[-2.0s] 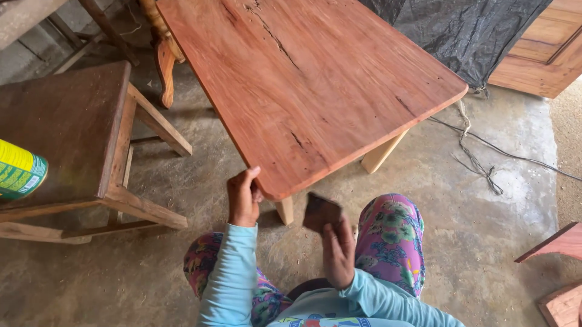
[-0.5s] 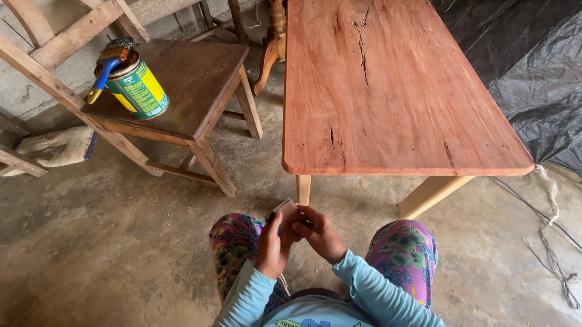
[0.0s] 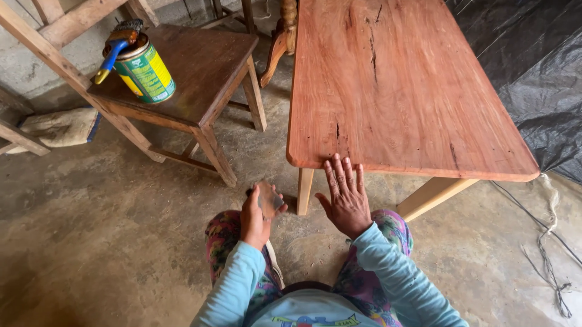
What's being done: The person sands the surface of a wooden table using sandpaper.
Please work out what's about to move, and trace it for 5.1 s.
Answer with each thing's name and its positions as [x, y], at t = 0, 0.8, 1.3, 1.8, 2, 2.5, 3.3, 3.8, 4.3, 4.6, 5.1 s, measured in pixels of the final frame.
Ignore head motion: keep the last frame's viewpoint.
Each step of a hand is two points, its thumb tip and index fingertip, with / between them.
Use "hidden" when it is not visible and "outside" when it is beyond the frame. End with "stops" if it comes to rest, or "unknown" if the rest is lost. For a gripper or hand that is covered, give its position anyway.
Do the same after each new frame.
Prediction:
folded dark sandpaper: [267, 199] [297, 163] [296, 160] [293, 158] [292, 140] [299, 74] [278, 133] [297, 158] [300, 155] [303, 156] [306, 145]
left hand: [255, 186]/[268, 184] [307, 172]/[295, 145] [301, 164]/[299, 147] [295, 163]/[296, 146] [293, 144]/[297, 131] [304, 74]/[304, 67] [271, 104]/[273, 104] [302, 153]/[287, 130] [304, 155]/[293, 139] [310, 163]/[298, 142] [310, 152]/[303, 133]
right hand: [315, 195]/[328, 161] [406, 134]/[428, 116] [402, 137]/[409, 126] [397, 142]/[412, 123] [396, 143]/[412, 122] [399, 143]/[411, 127] stops

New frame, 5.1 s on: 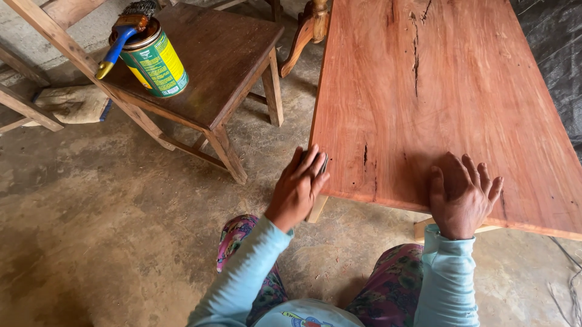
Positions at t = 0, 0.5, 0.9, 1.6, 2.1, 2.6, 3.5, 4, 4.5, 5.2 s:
folded dark sandpaper: [323, 165] [330, 77] [329, 115] [329, 109] [327, 75] [318, 182] [322, 170] [330, 127] [327, 134] [325, 105]
left hand: [326, 175]/[320, 151] [335, 78]/[332, 69] [332, 125]/[329, 104] [337, 117]/[327, 93] [338, 77]/[325, 58] [332, 203]/[315, 160] [318, 186]/[319, 151] [331, 135]/[328, 110] [325, 144]/[324, 117] [320, 105]/[325, 89]
right hand: [436, 171]/[448, 159] [438, 174]/[451, 158] [440, 175]/[454, 161] [441, 178]/[453, 160] [444, 180]/[459, 163] [442, 179]/[456, 166] [444, 180]/[454, 168] [445, 180]/[457, 166] [444, 183]/[454, 166] [445, 179]/[452, 168]

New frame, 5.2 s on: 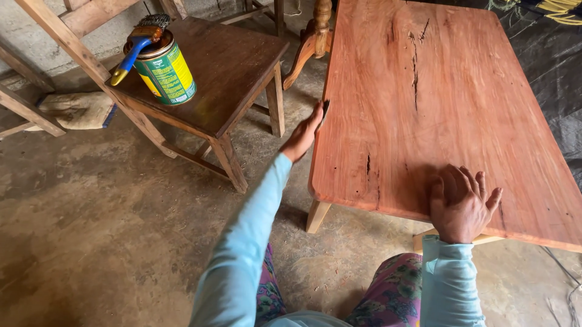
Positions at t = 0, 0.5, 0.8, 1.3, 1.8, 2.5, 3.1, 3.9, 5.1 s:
folded dark sandpaper: [325, 111] [313, 159] [310, 176] [324, 93] [306, 198] [322, 140] [327, 136] [328, 179] [330, 143]
left hand: [320, 109]/[324, 96] [317, 172]/[309, 148] [311, 190]/[305, 159] [327, 98]/[322, 85] [302, 209]/[301, 176] [320, 152]/[321, 127] [327, 147]/[326, 123] [326, 193]/[324, 162] [329, 154]/[329, 129]
right hand: [438, 182]/[445, 172] [439, 183]/[447, 172] [440, 184]/[446, 173] [441, 185]/[449, 171] [441, 185]/[444, 174] [444, 183]/[452, 171] [428, 205]/[432, 186] [408, 218]/[414, 200] [407, 217]/[414, 201]

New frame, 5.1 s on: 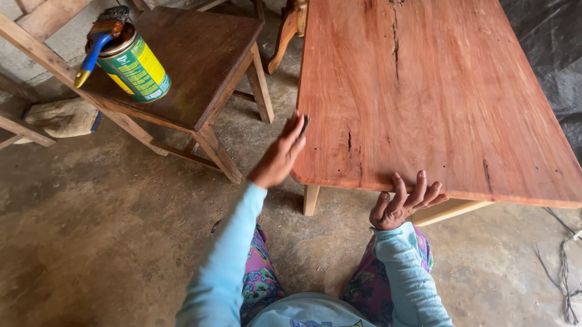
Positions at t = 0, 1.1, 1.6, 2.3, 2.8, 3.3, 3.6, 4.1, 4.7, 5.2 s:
folded dark sandpaper: [304, 125] [312, 102] [301, 165] [311, 79] [309, 177] [310, 84] [302, 164] [314, 80] [274, 182] [301, 168]
left hand: [304, 136]/[302, 111] [313, 111]/[311, 90] [296, 182]/[298, 152] [312, 84]/[309, 69] [306, 191]/[308, 163] [312, 89]/[308, 73] [298, 178]/[298, 150] [316, 86]/[313, 69] [278, 199]/[276, 172] [301, 198]/[312, 181]
right hand: [388, 192]/[395, 175] [388, 191]/[397, 174] [389, 193]/[396, 174] [388, 190]/[398, 173] [390, 190]/[398, 173] [390, 190]/[399, 173] [390, 192]/[398, 173] [391, 190]/[401, 174] [393, 195]/[402, 172] outside/[563, 162]

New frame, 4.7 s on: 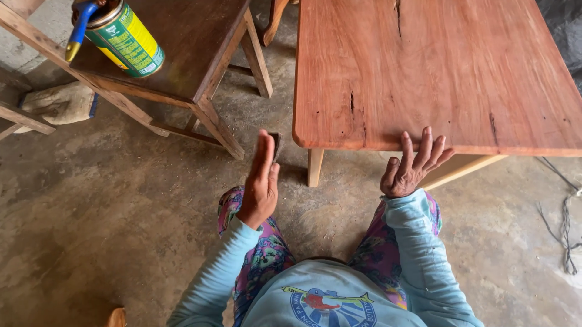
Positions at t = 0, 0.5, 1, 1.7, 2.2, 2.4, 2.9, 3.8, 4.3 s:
folded dark sandpaper: [274, 148] [301, 134] [326, 137] [299, 146] [331, 139] [294, 146] [334, 137] [288, 135] [285, 133]
left hand: [279, 165]/[275, 137] [302, 166]/[312, 145] [325, 164]/[340, 149] [314, 170]/[309, 149] [343, 164]/[341, 144] [312, 167]/[305, 145] [347, 159]/[346, 139] [295, 150]/[285, 129] [289, 144]/[280, 122]
right hand: [396, 156]/[405, 133] outside/[576, 115] [563, 126]/[574, 117] [566, 128]/[559, 134] [566, 125]/[562, 125] [566, 129]/[567, 126] [565, 130]/[567, 127] [564, 130]/[570, 124] [563, 128]/[572, 119]

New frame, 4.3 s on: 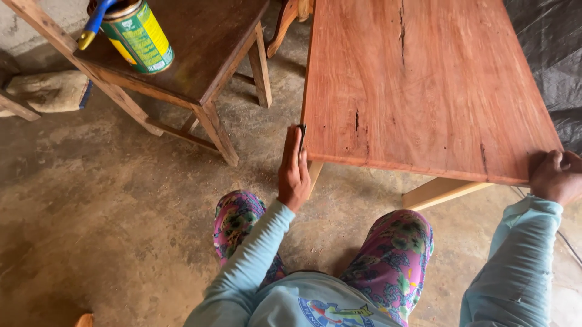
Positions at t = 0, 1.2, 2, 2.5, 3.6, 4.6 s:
folded dark sandpaper: [301, 138] [310, 151] [312, 167] [315, 157] [316, 159] [371, 152]
left hand: [303, 150]/[297, 127] [319, 168]/[313, 147] [320, 186]/[315, 164] [324, 176]/[322, 158] [329, 180]/[327, 160] [372, 174]/[384, 161]

